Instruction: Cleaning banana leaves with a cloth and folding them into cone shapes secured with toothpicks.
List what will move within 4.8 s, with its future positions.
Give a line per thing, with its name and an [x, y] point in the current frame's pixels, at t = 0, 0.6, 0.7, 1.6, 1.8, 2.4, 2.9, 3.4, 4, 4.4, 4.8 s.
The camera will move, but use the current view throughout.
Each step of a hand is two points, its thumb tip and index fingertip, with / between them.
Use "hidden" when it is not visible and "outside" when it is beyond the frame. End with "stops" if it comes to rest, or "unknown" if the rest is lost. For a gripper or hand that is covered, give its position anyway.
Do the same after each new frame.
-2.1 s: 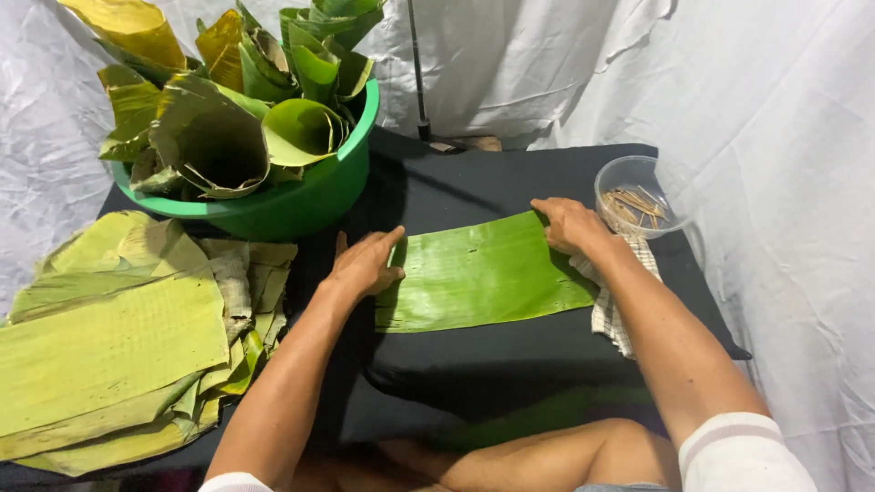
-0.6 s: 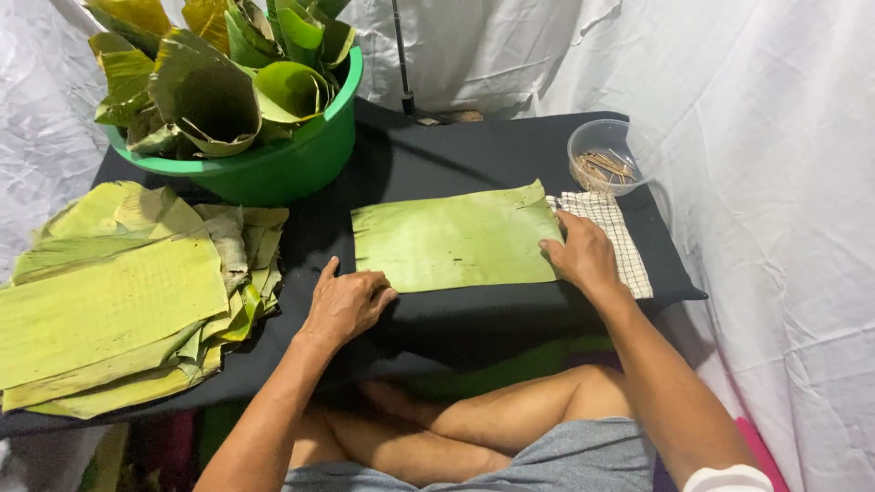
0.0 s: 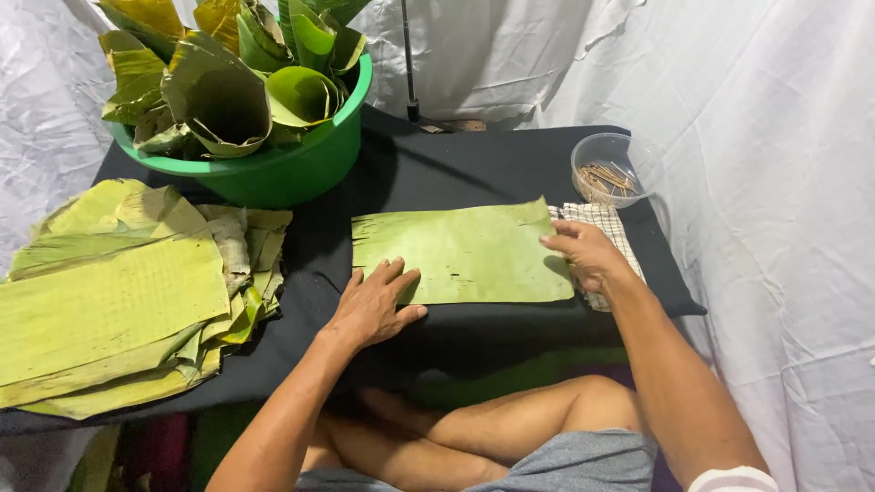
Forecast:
glossy green banana leaf with a frayed end: [462, 254] [461, 256] [464, 256] [449, 259] [450, 258] [459, 260] [463, 269] [467, 277] [476, 268] [479, 222] [508, 214]
left hand: [428, 308]/[417, 269] [447, 275]/[440, 249] [450, 277]/[442, 250] [432, 232]/[438, 226] [435, 216]/[431, 202] [448, 231]/[455, 222] [448, 235]/[449, 227] [435, 250]/[439, 239] [418, 260]/[436, 236] [439, 250]/[441, 229] [480, 285]/[475, 254]
right hand: [540, 239]/[555, 226] [539, 229]/[534, 214] [535, 232]/[529, 211] [512, 260]/[488, 240] [498, 272]/[476, 256] [539, 281]/[528, 234] [535, 261]/[523, 264] [527, 313]/[521, 315] [596, 275]/[609, 256] [522, 311]/[533, 273] [489, 265]/[515, 231]

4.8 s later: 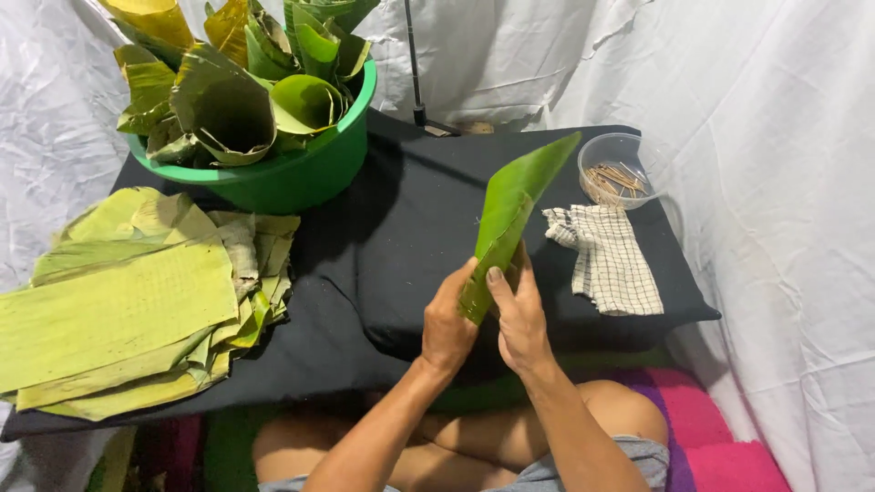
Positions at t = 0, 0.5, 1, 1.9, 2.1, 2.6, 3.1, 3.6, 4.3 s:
glossy green banana leaf with a frayed end: [509, 219] [477, 263] [453, 280] [457, 288] [452, 291] [456, 287] [457, 278] [462, 280] [534, 240]
left hand: [482, 290]/[476, 259] [456, 265]/[440, 207] [468, 286]/[465, 226] [443, 305]/[442, 221] [439, 293]/[439, 222] [452, 297]/[445, 223] [433, 288]/[418, 215] [432, 288]/[419, 220] [513, 247]/[497, 196]
right hand: [490, 270]/[516, 235] [502, 293]/[486, 277] [484, 295]/[484, 270] [469, 332]/[475, 277] [480, 326]/[468, 276] [477, 329]/[473, 272] [534, 280]/[513, 277] [542, 275]/[517, 276] [615, 203]/[617, 193]

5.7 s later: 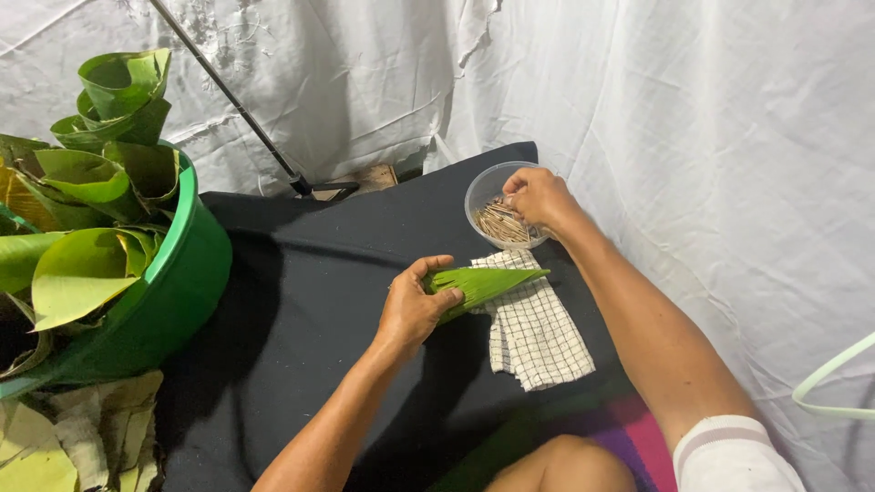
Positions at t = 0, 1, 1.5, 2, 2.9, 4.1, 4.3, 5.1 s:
glossy green banana leaf with a frayed end: [479, 286] [399, 345] [368, 389] [365, 392] [385, 385] [337, 365] [326, 369] [348, 376]
wooden toothpick: [507, 201] [418, 365] [390, 404] [372, 420] [388, 419] [344, 380] hidden hidden
left hand: [462, 297]/[450, 257] [404, 373]/[360, 323] [379, 423]/[346, 384] [352, 429]/[305, 376] [361, 415]/[338, 379] [347, 401]/[331, 356] [343, 443]/[321, 386] [353, 449]/[326, 394]
right hand: [509, 202]/[504, 195] [427, 374]/[434, 351] [404, 400]/[413, 393] [382, 427]/[379, 416] [394, 424]/[401, 413] [399, 416]/[403, 389] [398, 430]/[395, 383] [378, 435]/[373, 389]

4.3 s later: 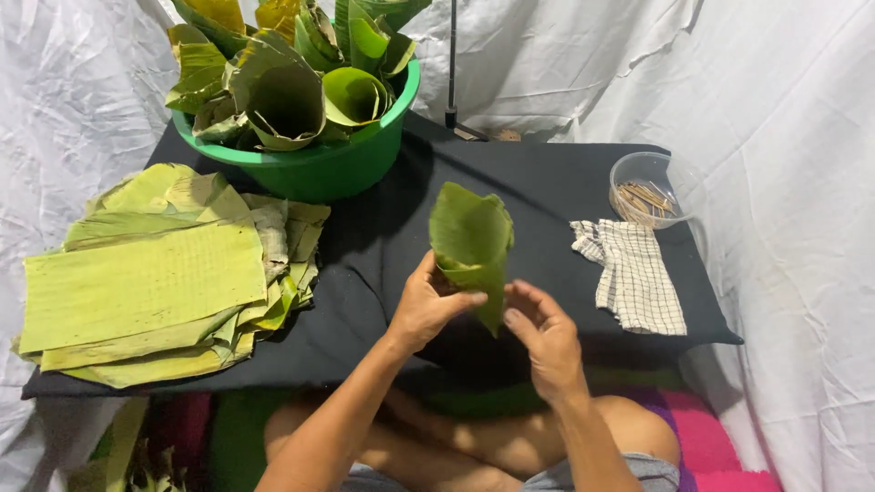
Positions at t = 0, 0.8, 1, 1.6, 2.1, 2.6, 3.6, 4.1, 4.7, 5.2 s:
glossy green banana leaf with a frayed end: [473, 250] [496, 257] [495, 272] [473, 300] [461, 300] [484, 269] [358, 15] [334, 96] [377, 90] [387, 53]
green plastic basin of leaf cones: [295, 115] [295, 115] [295, 115] [295, 115] [295, 115] [295, 115] [295, 115] [295, 115] [315, 112] [301, 109]
left hand: [478, 303]/[470, 258] [486, 308]/[475, 265] [482, 315]/[476, 262] [464, 313]/[462, 281] [448, 306]/[443, 267] [447, 303]/[441, 259] [346, 82]/[316, 22] [316, 88]/[298, 49] [242, 143]/[234, 152] [285, 154]/[284, 172]
right hand: [510, 318]/[514, 285] [501, 310]/[511, 273] [507, 304]/[515, 280] [488, 314]/[498, 290] [480, 310]/[483, 286] [474, 316]/[482, 278] [354, 88]/[362, 53] [379, 125]/[388, 89] [384, 137]/[399, 130] [397, 109]/[411, 100]

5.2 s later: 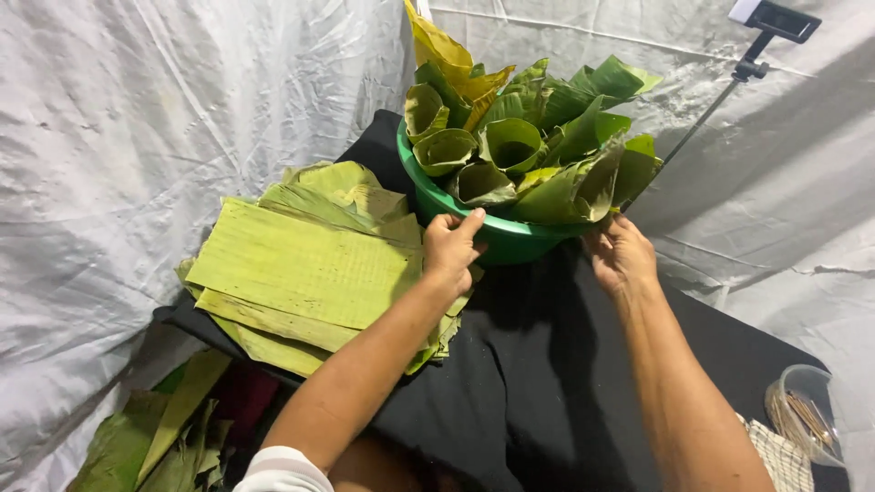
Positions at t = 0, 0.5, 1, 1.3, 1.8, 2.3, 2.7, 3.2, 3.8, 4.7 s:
pale yellow-green rectangular banana leaf: [308, 272] [308, 272] [308, 272] [308, 272] [308, 272] [340, 253] [330, 259] [363, 256] [412, 267] [648, 399]
left hand: [481, 209]/[465, 220] [425, 162]/[420, 164] [454, 190]/[446, 197] [461, 191]/[452, 197] [285, 207]/[268, 188] [267, 234]/[228, 192] [228, 206]/[237, 198] [252, 189]/[251, 186] [281, 226]/[278, 224] [545, 338]/[544, 292]
right hand: [598, 212]/[613, 208] [551, 231]/[565, 227] [586, 209]/[600, 208] [583, 213]/[592, 213] [457, 280]/[460, 266] [429, 288]/[450, 269] [428, 288]/[449, 264] [454, 294]/[472, 273] [525, 285]/[486, 294] [702, 451]/[727, 435]

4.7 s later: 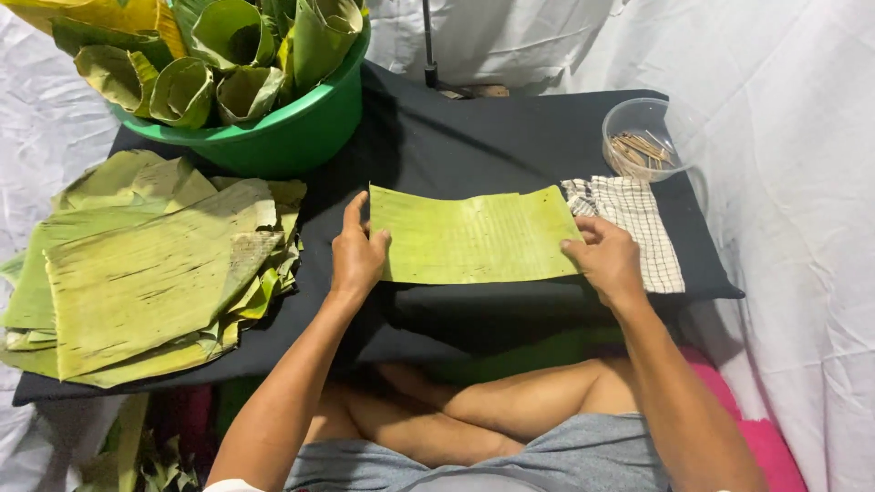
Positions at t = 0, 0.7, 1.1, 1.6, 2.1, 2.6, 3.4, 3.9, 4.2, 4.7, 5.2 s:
pale yellow-green rectangular banana leaf: [473, 236] [479, 241] [483, 236] [479, 217] [465, 223] [448, 231] [467, 226] [487, 225] [493, 226] [520, 246] [527, 255]
white checked cloth: [632, 230] [617, 200] [455, 218] [467, 238] [556, 229] [462, 218] [567, 228] [428, 250] [510, 233] [615, 241] [639, 242]
left hand: [387, 235]/[363, 193] [414, 259]/[400, 234] [409, 252]/[406, 233] [405, 256]/[399, 231] [404, 257]/[397, 232] [401, 257]/[395, 233] [408, 257]/[401, 231] [407, 257]/[398, 248] [411, 258]/[400, 233] [413, 265]/[402, 237] [423, 262]/[414, 204]
right hand: [561, 247]/[576, 222] [633, 210]/[641, 188] [458, 229]/[467, 207] [435, 239]/[438, 210] [528, 227]/[533, 199] [466, 211]/[457, 191] [547, 225]/[547, 199] [412, 247]/[414, 220] [494, 228]/[500, 203] [595, 228]/[596, 200] [541, 231]/[533, 194]

